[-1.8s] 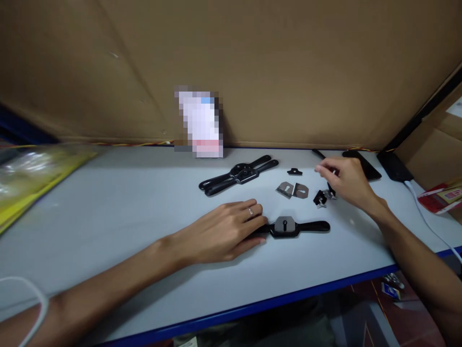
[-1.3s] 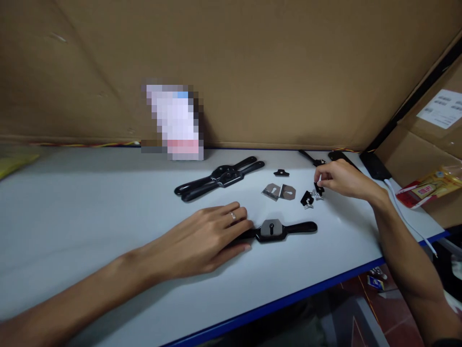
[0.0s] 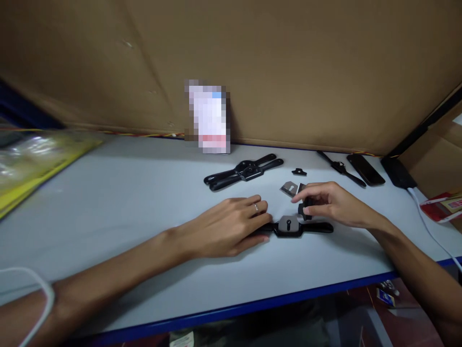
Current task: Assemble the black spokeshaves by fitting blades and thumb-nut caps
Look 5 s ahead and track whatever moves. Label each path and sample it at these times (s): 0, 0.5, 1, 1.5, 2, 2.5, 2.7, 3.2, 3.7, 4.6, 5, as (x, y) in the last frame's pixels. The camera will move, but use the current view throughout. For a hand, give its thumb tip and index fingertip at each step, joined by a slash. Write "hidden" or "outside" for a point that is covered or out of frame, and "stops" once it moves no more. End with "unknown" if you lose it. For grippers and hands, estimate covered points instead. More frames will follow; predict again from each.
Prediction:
black blade cap: (305, 209) (286, 222) stops
silver thumb screw: (335, 198) (335, 198) (335, 198) (335, 198) (332, 198) (336, 200) (335, 195) (302, 199) (287, 218) stops
left hand: (268, 235)/(268, 225) (269, 235)/(269, 224) (268, 234)/(267, 225) (267, 233)/(269, 225) (268, 233)/(270, 225) (271, 234)/(268, 223) (272, 235)/(268, 223) (270, 232)/(268, 224) (263, 221)/(263, 227) (267, 227)/(268, 225) (265, 223)/(265, 227)
right hand: (303, 211)/(292, 206) (290, 222)/(293, 222) (305, 190)/(306, 196) (343, 199)/(343, 198) (333, 205)/(336, 202) (344, 205)/(348, 208) (335, 198)/(337, 201) (301, 202)/(304, 206) (287, 218)/(288, 225) (287, 217)/(286, 222) (286, 214)/(292, 221)

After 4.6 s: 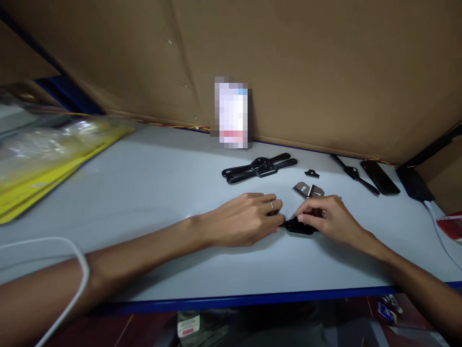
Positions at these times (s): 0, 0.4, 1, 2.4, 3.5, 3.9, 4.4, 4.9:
silver thumb screw: (297, 216) (298, 219) (300, 221) (300, 222) (301, 224) stops
right hand: (298, 217)/(296, 222) (297, 214)/(303, 221) (302, 206)/(305, 217) (297, 216)/(308, 231) (297, 209)/(288, 217) (297, 211)/(289, 219) (308, 202)/(304, 217) (311, 204)/(310, 220)

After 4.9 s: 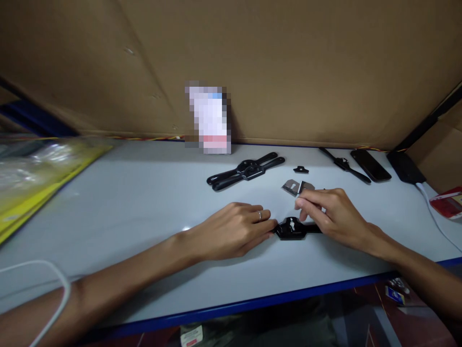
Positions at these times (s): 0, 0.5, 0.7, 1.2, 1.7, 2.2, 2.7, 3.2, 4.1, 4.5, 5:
right hand: (297, 201)/(299, 218) (295, 205)/(305, 222) (296, 204)/(307, 219) (296, 203)/(306, 218) (288, 204)/(283, 215) (287, 204)/(284, 214) (287, 204)/(283, 215) (287, 204)/(282, 215) (304, 227)/(293, 239) (306, 223)/(305, 234) (305, 225)/(291, 233)

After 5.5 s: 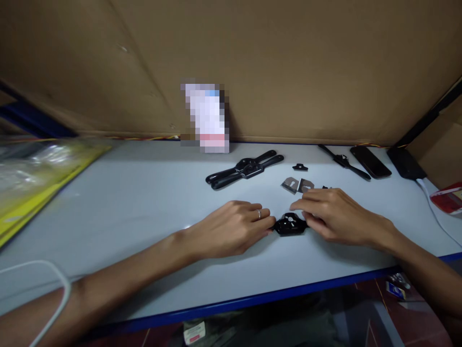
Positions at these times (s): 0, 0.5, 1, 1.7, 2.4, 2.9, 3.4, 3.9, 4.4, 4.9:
black spokeshave body: (290, 227) (291, 227) (290, 227) (293, 226) (287, 226) (274, 231) (276, 231) (282, 230) (285, 229) (283, 225)
right hand: (307, 214)/(296, 218) (311, 225)/(302, 224) (310, 225)/(300, 223) (311, 224)/(300, 223) (293, 211)/(303, 218) (287, 216)/(297, 222) (290, 214)/(298, 227) (291, 213)/(298, 228) (290, 214)/(296, 226) (304, 216)/(308, 217)

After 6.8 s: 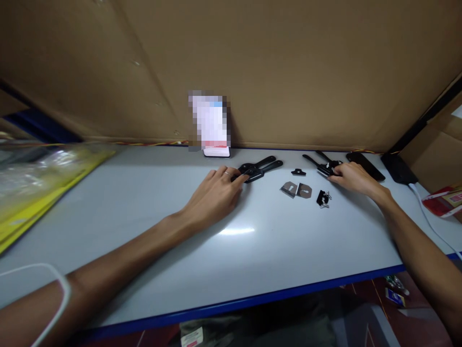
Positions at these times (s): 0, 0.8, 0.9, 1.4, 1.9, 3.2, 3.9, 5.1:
black spokeshave body: (253, 174) (254, 179) (256, 182) (263, 184) (281, 224) (283, 224) stops
slotted steel blade: (304, 191) (304, 191) (305, 190) (313, 178) (293, 201) (283, 217) stops
left hand: (238, 186)/(248, 179) (239, 191)/(251, 176) (240, 193)/(251, 175) (245, 195)/(258, 179) (257, 228)/(281, 219) (265, 225)/(271, 227) (267, 227)/(262, 229) (269, 229)/(263, 228)
right hand: (329, 177)/(340, 184) (307, 190)/(313, 185) (303, 196)/(308, 190) (315, 181)/(318, 173) (295, 202)/(291, 195) (287, 210)/(278, 211) (286, 214)/(278, 216) (329, 206)/(331, 201)

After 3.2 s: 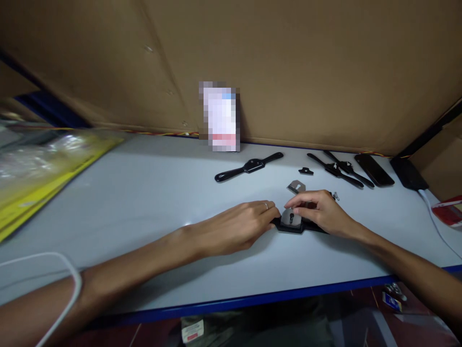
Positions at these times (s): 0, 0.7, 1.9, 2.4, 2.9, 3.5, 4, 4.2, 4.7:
black blade cap: hidden hidden (329, 199) (323, 194) (321, 189) (316, 205) (294, 217) (292, 220) (291, 222)
right hand: (294, 209)/(285, 210) (293, 213)/(285, 215) (336, 208)/(338, 203) (326, 185)/(323, 186) (320, 194)/(318, 189) (316, 204)/(307, 198) (299, 216)/(299, 215) (294, 219)/(297, 221) (334, 175)/(334, 179)

